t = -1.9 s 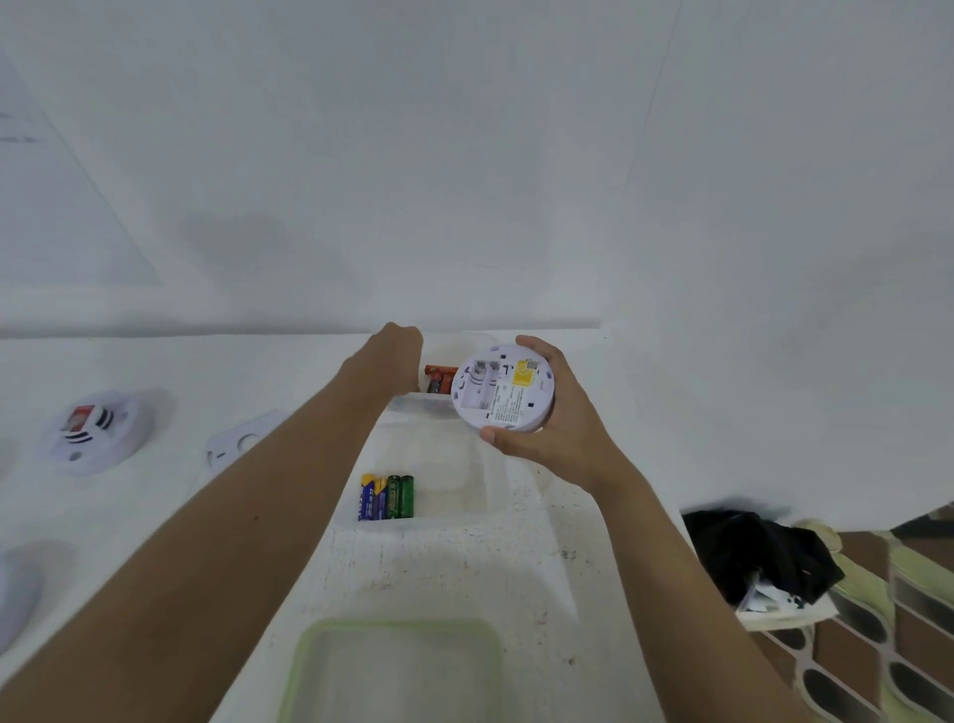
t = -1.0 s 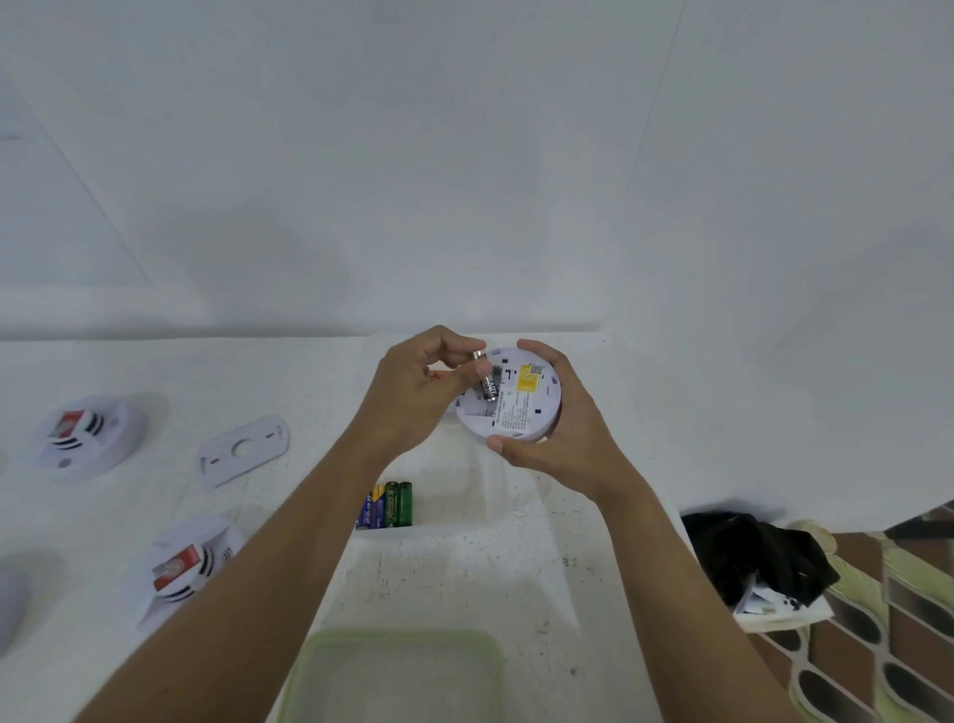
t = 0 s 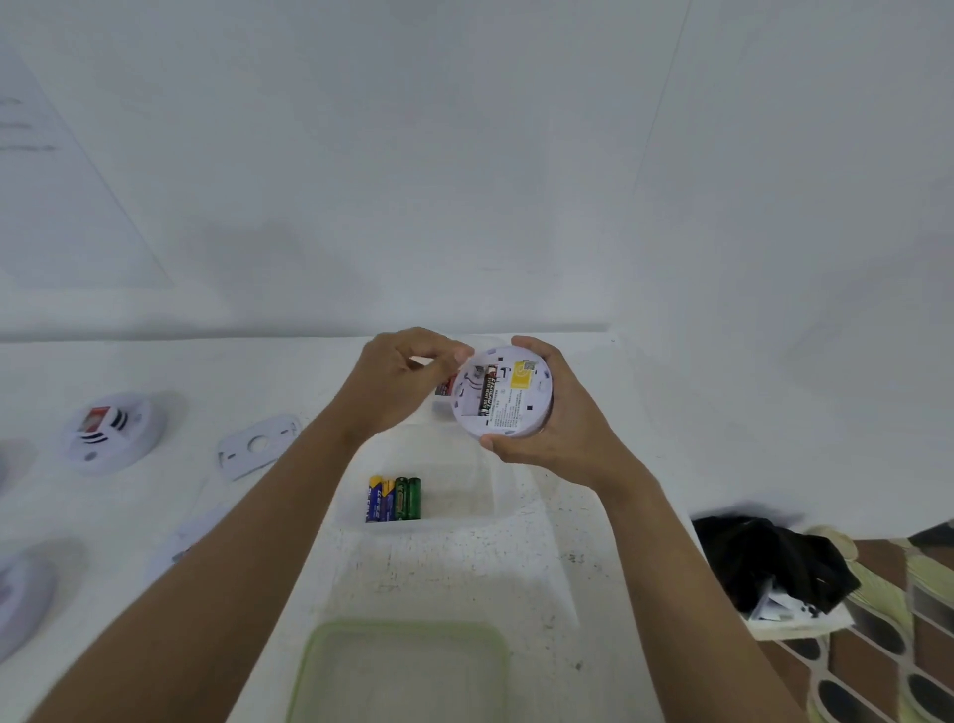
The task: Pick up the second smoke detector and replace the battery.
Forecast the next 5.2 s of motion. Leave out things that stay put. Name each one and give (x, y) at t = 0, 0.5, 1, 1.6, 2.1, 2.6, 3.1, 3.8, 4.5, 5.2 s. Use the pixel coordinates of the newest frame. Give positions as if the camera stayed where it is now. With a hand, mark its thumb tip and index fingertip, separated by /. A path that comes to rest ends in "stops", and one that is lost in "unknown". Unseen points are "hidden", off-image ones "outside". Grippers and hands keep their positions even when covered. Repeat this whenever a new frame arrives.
round white smoke detector: (501, 392) (509, 390) (508, 387) (508, 381) (484, 399) (427, 424) (372, 444) (335, 475) (234, 524) (195, 545)
white oblong mounting plate: (258, 444) (258, 444) (258, 444) (258, 444) (258, 444) (258, 444) (260, 440) (238, 414) (191, 534) (168, 544)
black AA battery: (487, 391) (495, 388) (495, 385) (493, 377) (467, 395) (409, 421) (356, 440) (316, 473) hidden hidden
black AA battery: hidden hidden hidden (470, 381) (452, 399) (393, 423) (340, 440) (299, 476) hidden hidden
left hand: (462, 352)/(472, 351) (394, 364)/(392, 356) (408, 367)/(405, 362) (468, 386)/(462, 376) (440, 414)/(456, 388) (385, 444)/(402, 417) (279, 441)/(272, 408) (251, 429)/(222, 389) (200, 576)/(223, 469) (150, 598)/(198, 488)
right hand: (490, 442)/(512, 350) (493, 437)/(519, 346) (493, 434)/(518, 346) (482, 426)/(521, 340) (470, 448)/(493, 362) (412, 487)/(439, 379) (352, 514)/(388, 398) (323, 549)/(348, 429) (225, 608)/(236, 462) (201, 621)/(202, 477)

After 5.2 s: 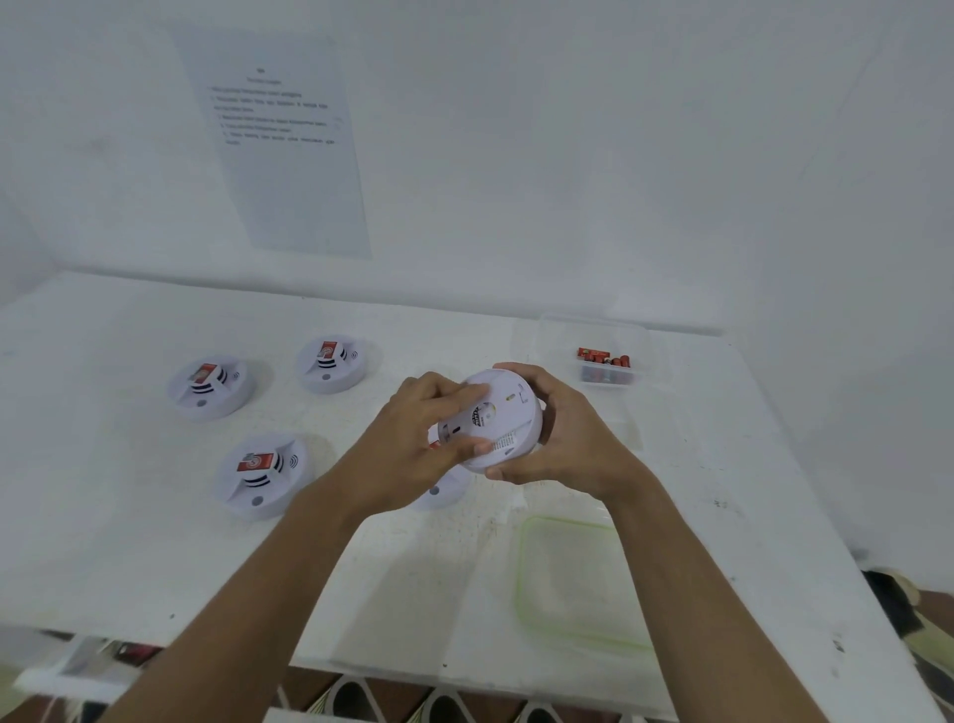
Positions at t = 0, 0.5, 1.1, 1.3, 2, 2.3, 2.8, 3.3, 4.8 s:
round white smoke detector: (493, 420) (508, 434) (497, 417) (474, 402) (453, 388) (451, 389) (453, 389) (451, 392) (386, 443)
white oblong mounting plate: (486, 413) (502, 428) (495, 404) hidden hidden hidden hidden hidden hidden
left hand: (486, 442)/(491, 384) (494, 455)/(511, 424) (471, 444)/(469, 397) (446, 417)/(448, 381) (455, 421)/(421, 342) (453, 421)/(419, 341) (453, 425)/(419, 341) (452, 425)/(416, 342) (368, 476)/(347, 407)
right hand: (492, 474)/(490, 377) (514, 482)/(493, 393) (501, 403)/(494, 384) (518, 378)/(485, 390) (486, 391)/(490, 352) (483, 391)/(490, 354) (486, 394)/(491, 355) (484, 397)/(488, 357) (417, 445)/(422, 407)

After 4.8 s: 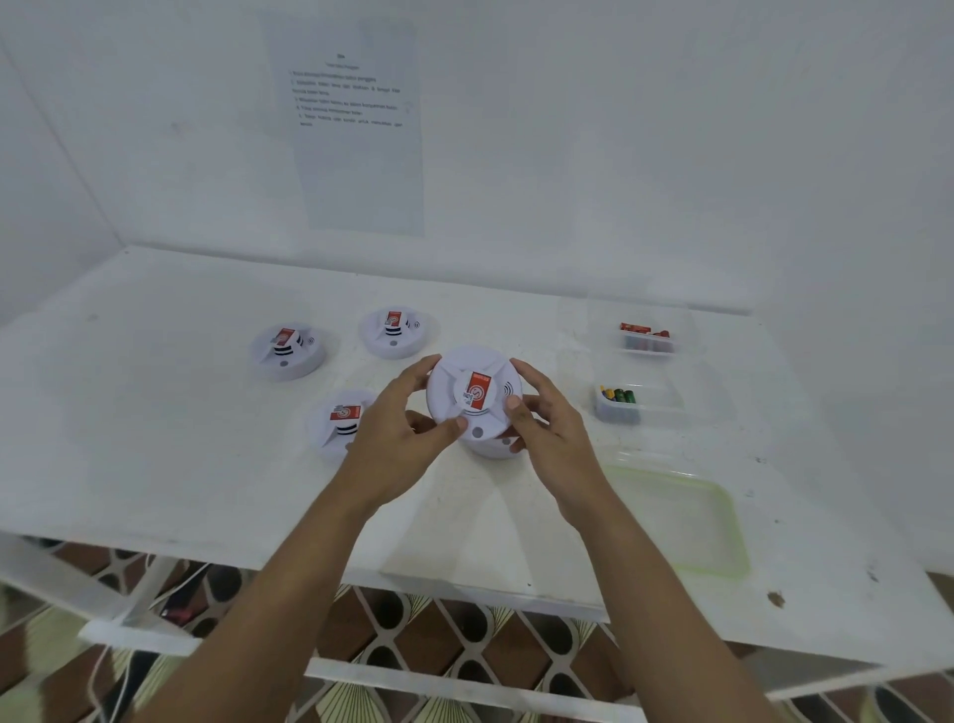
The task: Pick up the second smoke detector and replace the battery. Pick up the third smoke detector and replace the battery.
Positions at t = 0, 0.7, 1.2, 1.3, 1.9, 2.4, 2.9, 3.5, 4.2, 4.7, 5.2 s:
round white smoke detector: (474, 392) (497, 381) (515, 352) (517, 345) (510, 324) (499, 347) stops
round white smoke detector: (344, 425) (344, 425) (344, 425) (344, 425) (344, 425) (344, 425) (344, 425) (347, 424) (408, 410) (536, 398) (666, 408)
white oblong mounting plate: hidden hidden hidden hidden hidden hidden hidden hidden hidden (536, 385) (679, 397)
left hand: (466, 417)/(443, 359) (490, 401)/(463, 345) (509, 374)/(485, 326) (513, 365)/(490, 319) (505, 333)/(492, 308) (497, 347)/(481, 353) (454, 345)/(438, 319) (308, 460)/(286, 437) (325, 449)/(312, 428) (498, 391)/(507, 406) (640, 400)/(622, 377)
right hand: (507, 392)/(507, 361) (533, 403)/(535, 351) (550, 366)/(554, 322) (551, 358)/(554, 317) (539, 336)/(523, 315) (510, 346)/(513, 353) (475, 349)/(467, 321) (351, 468)/(353, 377) (385, 449)/(408, 376) (534, 423)/(544, 350) (666, 439)/(657, 366)

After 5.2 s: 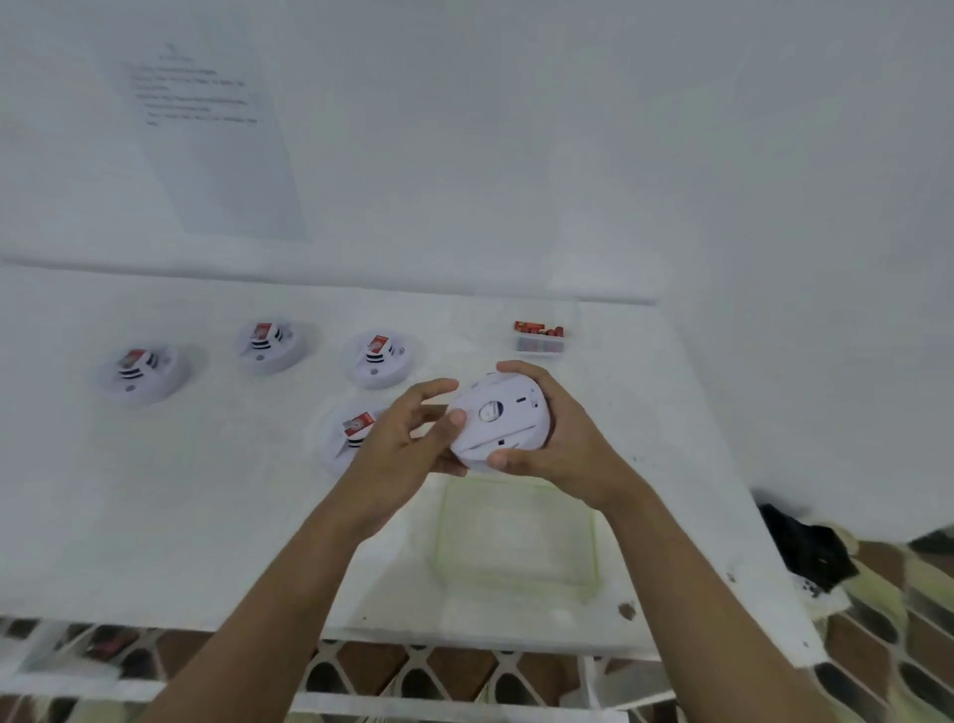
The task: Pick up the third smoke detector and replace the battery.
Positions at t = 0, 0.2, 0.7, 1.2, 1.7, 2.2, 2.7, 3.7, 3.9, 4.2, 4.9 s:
round white smoke detector: (499, 419) (535, 425) (551, 431) (495, 443) (436, 457) (385, 461) (370, 476) (475, 434) (487, 423) (510, 416) (553, 412)
white oblong mounting plate: (492, 410) (528, 418) (542, 424) (486, 435) (353, 473) (290, 525) stops
blue and yellow AA battery: hidden hidden hidden hidden (438, 452) (390, 454) (375, 467) (463, 428) (475, 419) (494, 409) (537, 412)
dark red AA battery: hidden hidden hidden hidden (454, 447) (409, 448) (395, 458) (451, 423) (463, 413) (480, 404) (521, 417)
left hand: (465, 413)/(463, 387) (523, 450)/(514, 396) (535, 464)/(529, 400) (476, 471)/(474, 413) (342, 510)/(355, 449) (275, 564)/(295, 503) (331, 447)/(341, 449) (453, 429)/(443, 396) (466, 416)/(472, 389) (482, 406)/(497, 390) (518, 373)/(533, 396)
right hand: (487, 455)/(499, 372) (528, 459)/(530, 371) (541, 485)/(539, 383) (486, 490)/(489, 396) (413, 506)/(435, 415) (362, 504)/(397, 416) (337, 520)/(387, 433) (511, 398)/(498, 385) (518, 386)/(501, 377) (496, 434)/(517, 373) (541, 442)/(555, 368)

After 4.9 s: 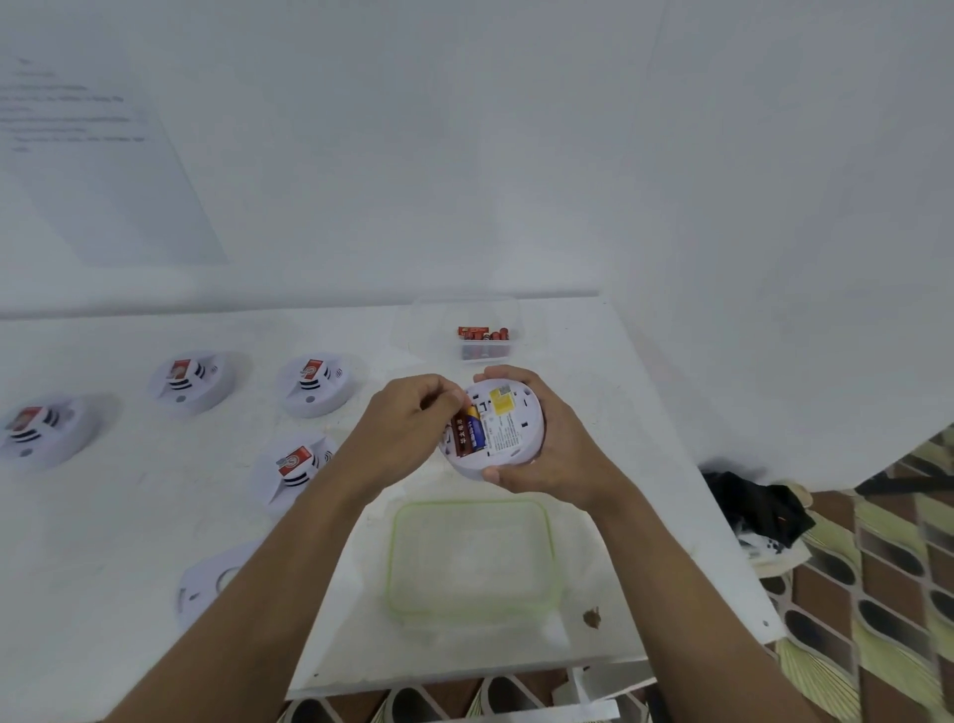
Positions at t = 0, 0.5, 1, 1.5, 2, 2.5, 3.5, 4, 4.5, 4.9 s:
round white smoke detector: (493, 426) (505, 404) (541, 374) (556, 371) (551, 377) (546, 366) (547, 339) (552, 330) (553, 318) (552, 320)
blue and yellow AA battery: (475, 429) (486, 406) (470, 393) (472, 415) stops
dark red AA battery: (461, 435) (474, 415) (518, 375) (532, 373) (529, 382) (522, 369) (482, 416) stops
left hand: (454, 389)/(470, 411) (485, 376)/(469, 387) (468, 369)/(469, 370) (489, 358)/(483, 358) (520, 398)/(535, 376) (506, 385)/(522, 364) (495, 393)/(479, 406) (486, 326)/(488, 335) (470, 343)/(457, 333) (479, 310)/(485, 297)
right hand: (482, 461)/(493, 378) (501, 446)/(505, 361) (530, 419)/(545, 335) (551, 412)/(558, 335) (544, 419)/(547, 336) (540, 406)/(539, 327) (535, 378)/(552, 304) (537, 366)/(561, 298) (540, 350)/(563, 287) (539, 349)/(561, 290)

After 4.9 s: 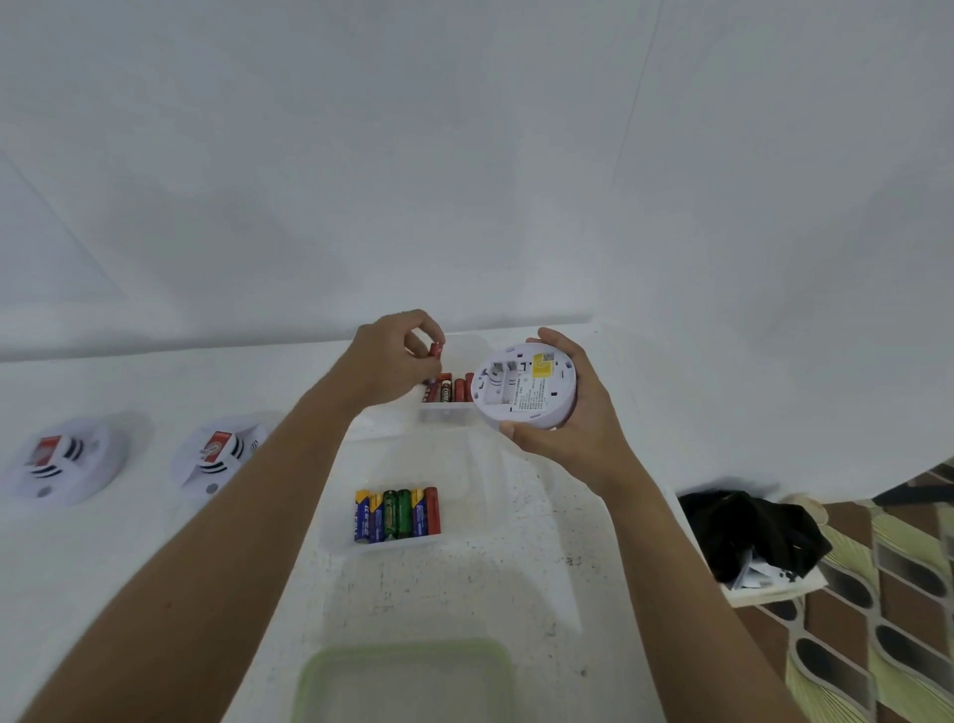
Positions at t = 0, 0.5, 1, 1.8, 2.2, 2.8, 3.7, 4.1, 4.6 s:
round white smoke detector: (523, 386) (527, 389) (526, 392) (525, 393) (526, 393) (520, 401) (443, 457) (358, 504) (196, 588)
red and black AA battery: (435, 352) (502, 375) (507, 393) (510, 391) (511, 391) (504, 398) (419, 455) (331, 505) (164, 590)
red and black AA battery: hidden hidden hidden (434, 376) (429, 384) (439, 354) (387, 474) (302, 520) (92, 635)
left hand: (432, 365)/(440, 348) (507, 364)/(500, 350) (501, 384)/(503, 375) (417, 379)/(427, 363) (418, 383)/(407, 386) (428, 357)/(459, 341) (386, 479)/(412, 437) (299, 537)/(328, 491) (82, 632)/(114, 585)
right hand: (504, 428)/(535, 343) (512, 435)/(537, 345) (504, 436)/(530, 348) (509, 442)/(533, 349) (511, 442)/(535, 350) (503, 449)/(528, 356) (417, 526)/(453, 407) (337, 579)/(370, 444) (175, 679)/(210, 527)

